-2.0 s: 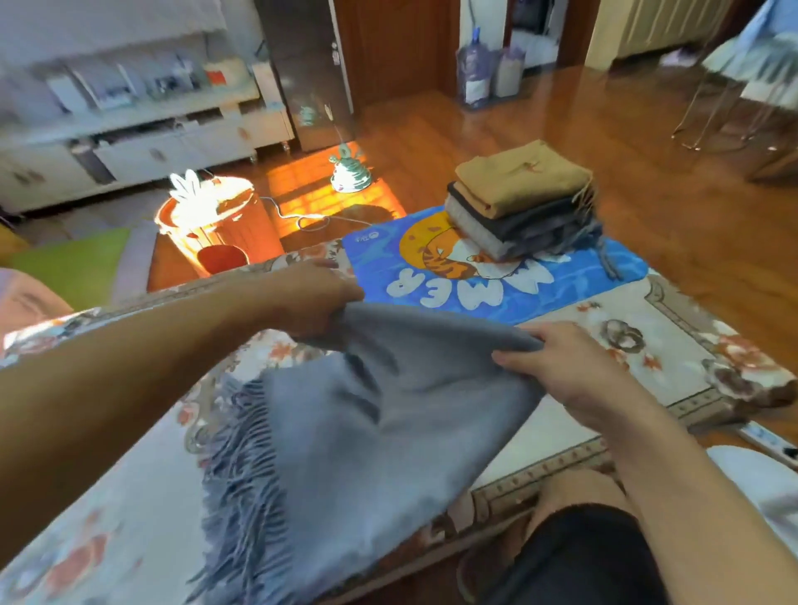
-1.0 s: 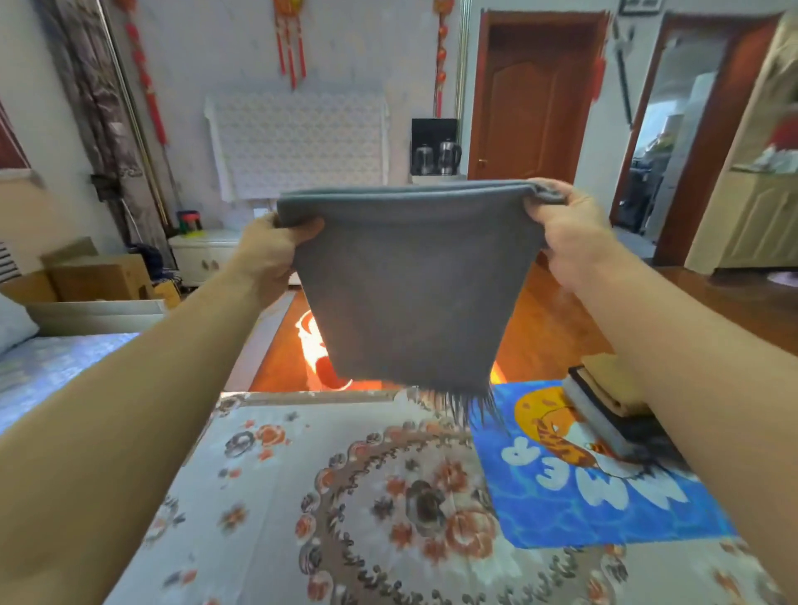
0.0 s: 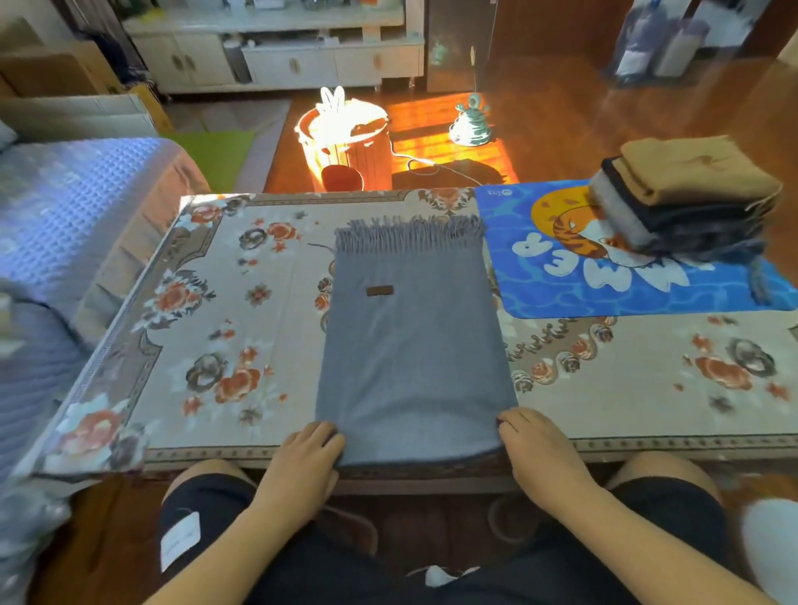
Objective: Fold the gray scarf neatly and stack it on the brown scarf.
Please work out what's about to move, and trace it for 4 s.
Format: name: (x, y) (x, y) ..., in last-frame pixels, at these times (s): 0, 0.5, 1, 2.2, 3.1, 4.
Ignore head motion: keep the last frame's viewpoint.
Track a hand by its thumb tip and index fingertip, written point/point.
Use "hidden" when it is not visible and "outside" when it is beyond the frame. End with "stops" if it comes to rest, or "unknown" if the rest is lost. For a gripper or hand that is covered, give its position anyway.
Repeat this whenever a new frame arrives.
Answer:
gray fringed scarf with brown label: (414, 343) (407, 321) (358, 315) (297, 280) (401, 354) (335, 347)
left hand: (327, 479)/(334, 459) (326, 405)/(307, 383) (368, 377)/(333, 313) (391, 343)/(382, 336) (514, 463)/(517, 422) (270, 384)/(268, 389)
right hand: (523, 481)/(507, 446) (426, 407)/(417, 405) (365, 269)/(363, 271) (440, 195)/(436, 194) (520, 312)/(521, 311) (367, 267)/(379, 260)

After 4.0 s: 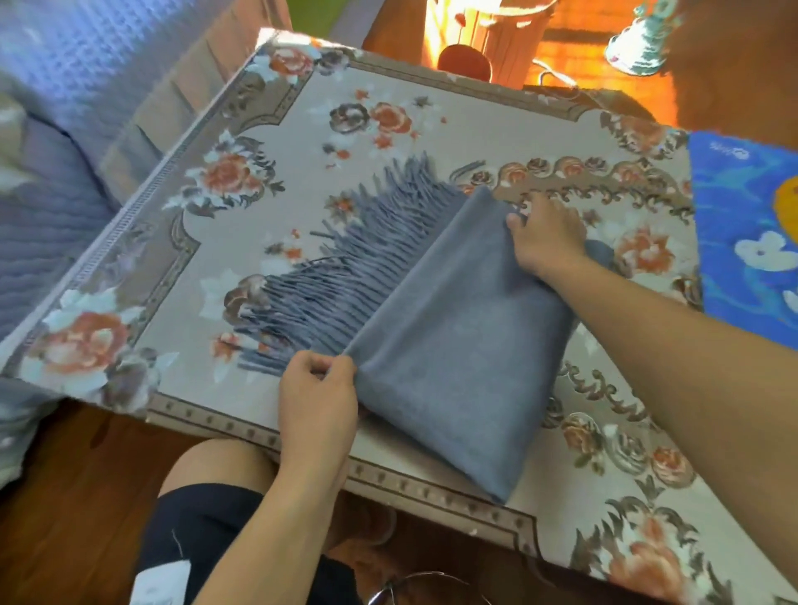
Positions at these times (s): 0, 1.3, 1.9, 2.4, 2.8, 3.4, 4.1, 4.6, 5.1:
gray fringed scarf with brown label: (443, 324) (458, 301) (526, 407) (537, 375) (510, 371) (524, 374) outside (573, 401) (550, 393)
left hand: (344, 360)/(341, 368) (389, 429)/(419, 351) (410, 496)/(454, 484) (564, 350)/(551, 321) (489, 342)/(457, 296) (546, 369)/(538, 313) outside (478, 374)/(428, 348) (468, 309)/(465, 317)
right hand: (513, 213)/(529, 207) (420, 443)/(440, 372) (648, 532)/(642, 541) (613, 341)/(609, 332) (613, 352)/(650, 310) (580, 351)/(595, 314) outside (635, 471)/(631, 402) (560, 358)/(563, 306)

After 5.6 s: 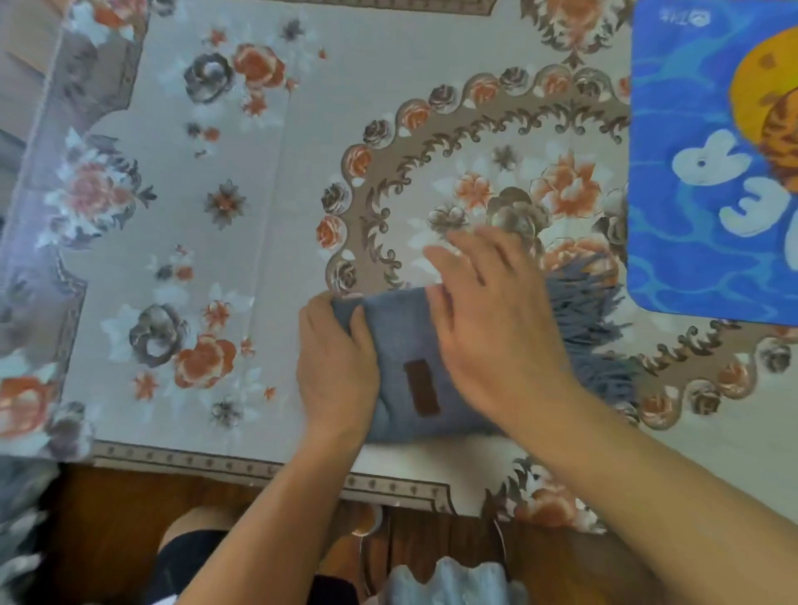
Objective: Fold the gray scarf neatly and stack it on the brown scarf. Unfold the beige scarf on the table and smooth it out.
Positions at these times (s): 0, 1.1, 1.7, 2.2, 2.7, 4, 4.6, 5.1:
gray fringed scarf with brown label: (430, 362) (574, 316) outside outside outside hidden hidden hidden
left hand: (354, 306)/(340, 300) (794, 229)/(681, 232) outside outside outside unknown
right hand: (443, 286)/(442, 246) outside outside outside outside unknown

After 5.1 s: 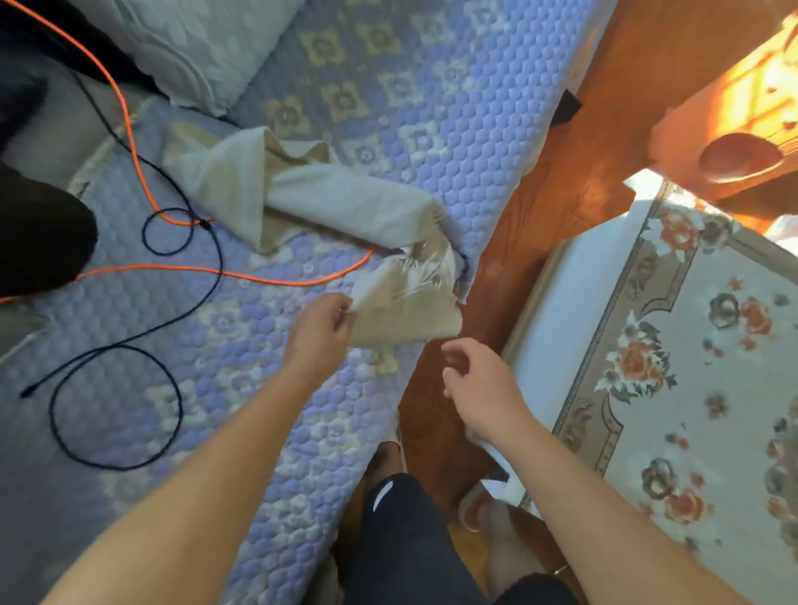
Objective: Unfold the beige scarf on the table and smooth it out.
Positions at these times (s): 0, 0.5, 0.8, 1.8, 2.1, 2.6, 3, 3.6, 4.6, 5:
beige fringed scarf: (337, 218) (401, 294) outside outside outside outside outside outside (742, 535) (767, 579)
left hand: (348, 316)/(346, 322) (635, 527)/(624, 489) outside outside outside outside outside outside outside outside
right hand: (450, 369)/(439, 344) outside unknown

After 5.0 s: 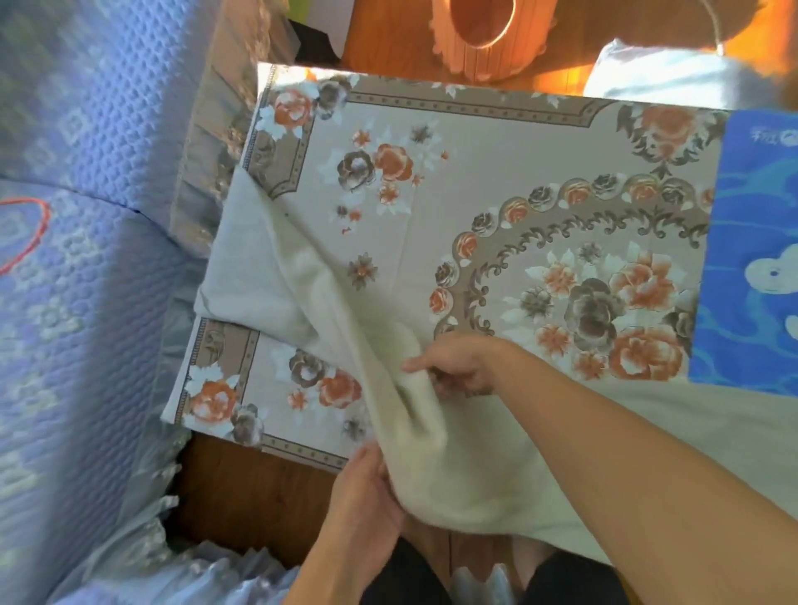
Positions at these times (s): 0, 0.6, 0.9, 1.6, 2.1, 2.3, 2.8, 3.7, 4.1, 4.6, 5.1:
beige fringed scarf: (461, 449) (666, 245) (645, 341) (650, 306) (703, 252) (684, 307) (682, 328) (626, 439) hidden (590, 431) (596, 411)
left hand: (390, 432)/(413, 423) (486, 201)/(494, 200) (513, 310)/(519, 321) (555, 250)/(571, 245) (627, 7)/(636, 37) (621, 315)/(544, 315) (660, 435)/(636, 424) (464, 450)/(470, 433) unknown
right hand: (397, 365)/(415, 378) (756, 118)/(714, 140) (669, 323)/(670, 331) (620, 313)/(607, 319) outside (754, 351)/(789, 326) (752, 482)/(724, 475) outside unknown

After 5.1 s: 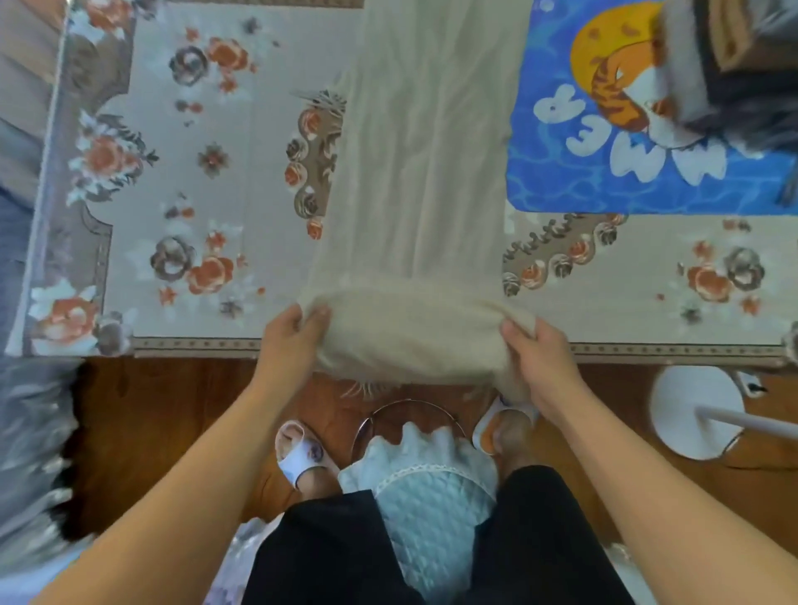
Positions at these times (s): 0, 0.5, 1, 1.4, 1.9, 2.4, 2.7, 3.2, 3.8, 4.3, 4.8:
beige fringed scarf: (421, 206) (421, 195) (427, 193) (430, 161) (429, 116) outside (421, 202) (425, 206) (418, 203) (420, 188) (435, 134)
left hand: (325, 306)/(326, 327) (336, 277)/(314, 271) (321, 250)/(306, 250) (357, 79)/(338, 80) outside outside (318, 179)/(335, 160) (367, 173)/(368, 160) (346, 102)/(337, 123) (352, 65)/(364, 49) outside
right hand: (502, 323)/(495, 320) (483, 262)/(502, 255) (506, 249)/(520, 245) (504, 66)/(514, 75) outside outside (540, 204)/(517, 188) (465, 201)/(444, 165) (496, 110)/(511, 103) (473, 110)/(477, 122) outside

